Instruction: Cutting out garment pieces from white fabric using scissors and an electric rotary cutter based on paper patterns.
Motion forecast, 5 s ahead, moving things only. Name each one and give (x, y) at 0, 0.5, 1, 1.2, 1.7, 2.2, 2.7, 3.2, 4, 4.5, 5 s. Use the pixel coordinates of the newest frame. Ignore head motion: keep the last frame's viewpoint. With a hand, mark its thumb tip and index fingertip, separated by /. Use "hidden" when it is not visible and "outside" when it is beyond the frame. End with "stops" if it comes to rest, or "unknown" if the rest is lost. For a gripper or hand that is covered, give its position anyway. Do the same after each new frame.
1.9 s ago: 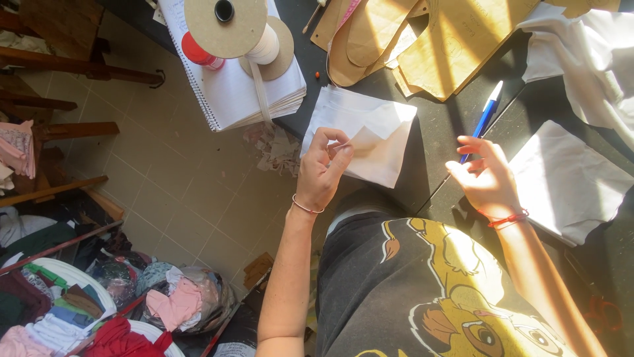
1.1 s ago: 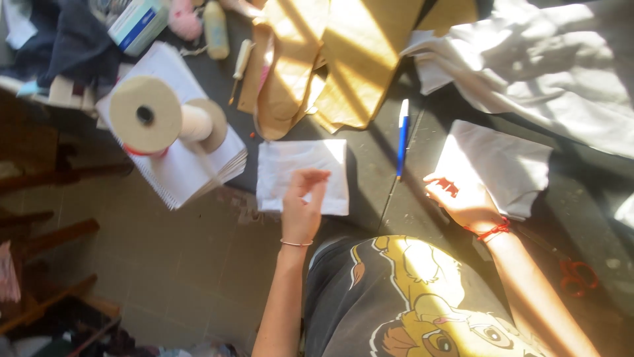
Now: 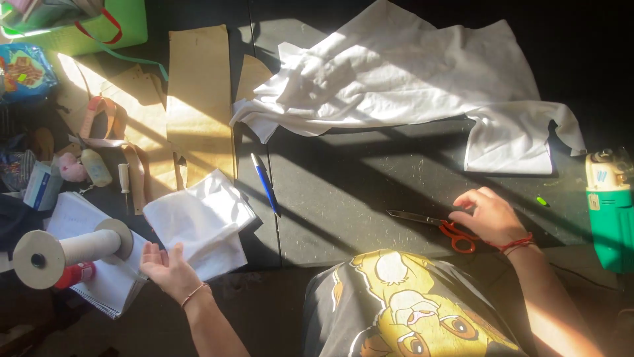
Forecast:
red-handled scissors: (439, 224) (434, 225) (584, 66) (576, 65) (571, 69) stops
large white fabric: (406, 79) (406, 79) (406, 79) (406, 79) (401, 78) (403, 72) (418, 75) (407, 75) (409, 77) (400, 73) (401, 64)
left hand: (178, 244)/(153, 244) (332, 155)/(323, 140) (337, 118)/(328, 119) (335, 115)/(330, 117) (341, 109)/(334, 109) (387, 152)/(382, 144) (399, 195)/(400, 185) (365, 195)/(365, 189) (331, 153)/(321, 144) (313, 111)/(309, 119) (313, 121)/(308, 120)
right hand: (454, 218)/(456, 210) (444, 228)/(443, 220) (585, 76)/(588, 58) (573, 72)/(576, 61) (558, 113)/(558, 103) (539, 148)/(532, 142) (554, 223)/(542, 221) (524, 140)/(523, 135) (575, 104)/(572, 108) (407, 135)/(399, 137) (465, 95)/(470, 108)

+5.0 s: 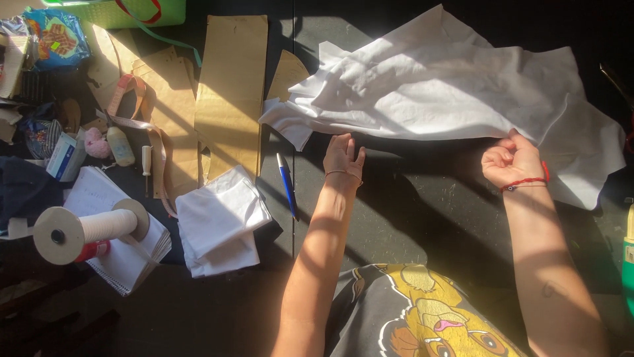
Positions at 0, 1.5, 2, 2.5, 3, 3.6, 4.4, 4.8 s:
large white fabric: (451, 89) (457, 153) (439, 168) (431, 176) (432, 177) (434, 174) (431, 168) (438, 162)
left hand: (349, 136)/(342, 132) (340, 200)/(335, 186) (324, 254)/(325, 247) (294, 258)/(279, 249) (337, 269)/(331, 263) (340, 270)/(330, 260) (342, 281)/(331, 266) (339, 240)/(322, 227)

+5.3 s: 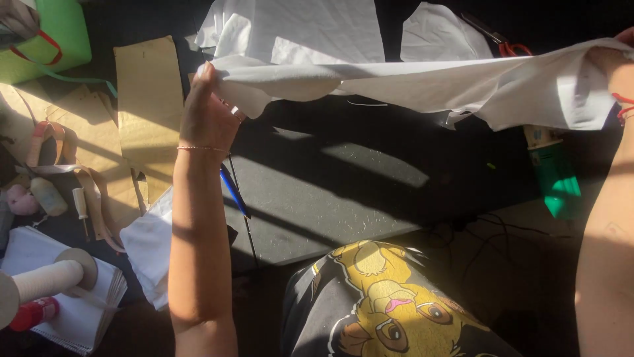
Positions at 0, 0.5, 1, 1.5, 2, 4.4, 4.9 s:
large white fabric: (376, 74) (264, 35) (281, 122) (288, 128) (293, 121) (311, 115) (306, 115)
left hand: (209, 73)/(223, 62) (35, 66)/outside (207, 167)/(167, 164) (326, 178)/(324, 176) (299, 156)/(308, 140) (334, 197)/(323, 155) (359, 169)/(359, 157)
right hand: (588, 60)/(610, 54) (549, 101)/(541, 114) (389, 186)/(375, 182) (443, 123)/(435, 117) (479, 115)/(471, 122) unknown

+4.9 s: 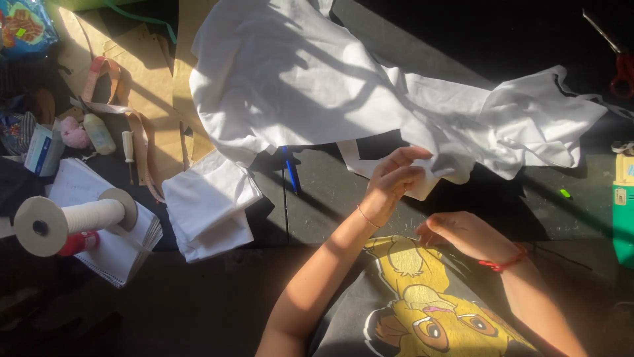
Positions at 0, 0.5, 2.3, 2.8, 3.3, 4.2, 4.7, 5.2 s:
large white fabric: (371, 99) (366, 111) (419, 7) (414, 90) (410, 100) (412, 107) stops
left hand: (418, 170)/(420, 155) (377, 197)/(357, 177) (216, 61)/(194, 18) (321, 200)/(314, 194) (299, 212)/(269, 195) (348, 215)/(336, 210) (346, 209)/(337, 209) (349, 214)/(337, 210)
right hand: (430, 210)/(420, 226) (416, 190)/(400, 205) unknown

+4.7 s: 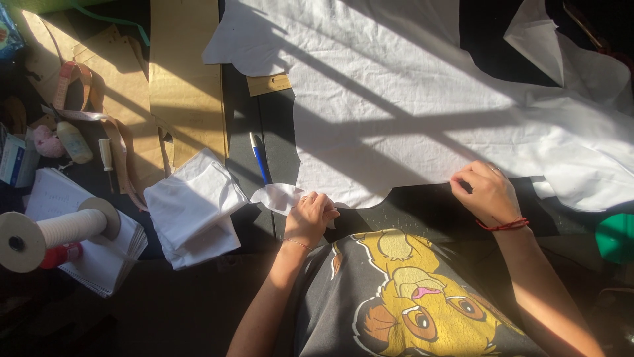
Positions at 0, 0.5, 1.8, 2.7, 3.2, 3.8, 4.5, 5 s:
large white fabric: (401, 104) (401, 104) (386, 75) (397, 105) (397, 105) (399, 107) (393, 84) (393, 84)
left hand: (336, 211)/(326, 210) (339, 215)/(326, 212) (332, 184)/(324, 190) (328, 217)/(319, 216) (335, 222)/(324, 220) (363, 208)/(355, 208) (361, 210)/(353, 206) (252, 138)/(227, 123)
right hand: (456, 182)/(456, 185) (457, 182)/(459, 187) outside (479, 200)/(479, 193) (445, 190)/(446, 192) (438, 184)/(442, 192) (448, 181)/(448, 189) (439, 186)/(441, 187)

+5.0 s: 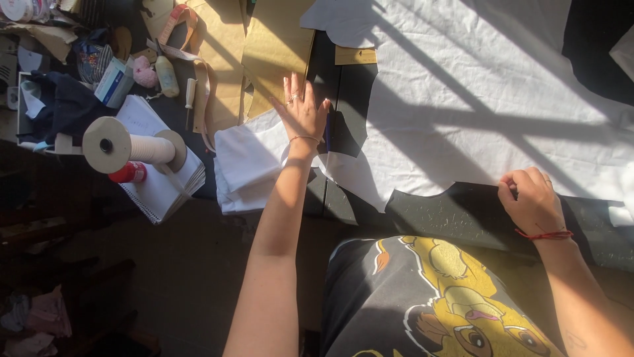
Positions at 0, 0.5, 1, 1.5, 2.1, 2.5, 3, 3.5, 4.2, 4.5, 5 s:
long brown paper pattern: (277, 50) (279, 33) (520, 42) (489, 162) (482, 151) (483, 151) (488, 153) (498, 101) (397, 97) (331, 88) (255, 45)
left hand: (327, 101)/(307, 82) (298, 68)/(267, 51) (423, 133)/(438, 131) (399, 163)/(415, 162) (392, 146)/(378, 120) (395, 149)/(381, 122) (394, 149)/(383, 121) (381, 134)/(376, 121) (337, 116)/(347, 104) (308, 105)/(303, 106) (303, 89)/(297, 92)
right hand: (506, 186)/(507, 187) (508, 186)/(507, 188) (554, 165)/(503, 144) (576, 190)/(600, 174) (569, 190)/(589, 168) (573, 191)/(597, 171) (573, 193)/(591, 169) (589, 137)/(607, 118) (481, 148)/(484, 142) (456, 127)/(453, 113) outside

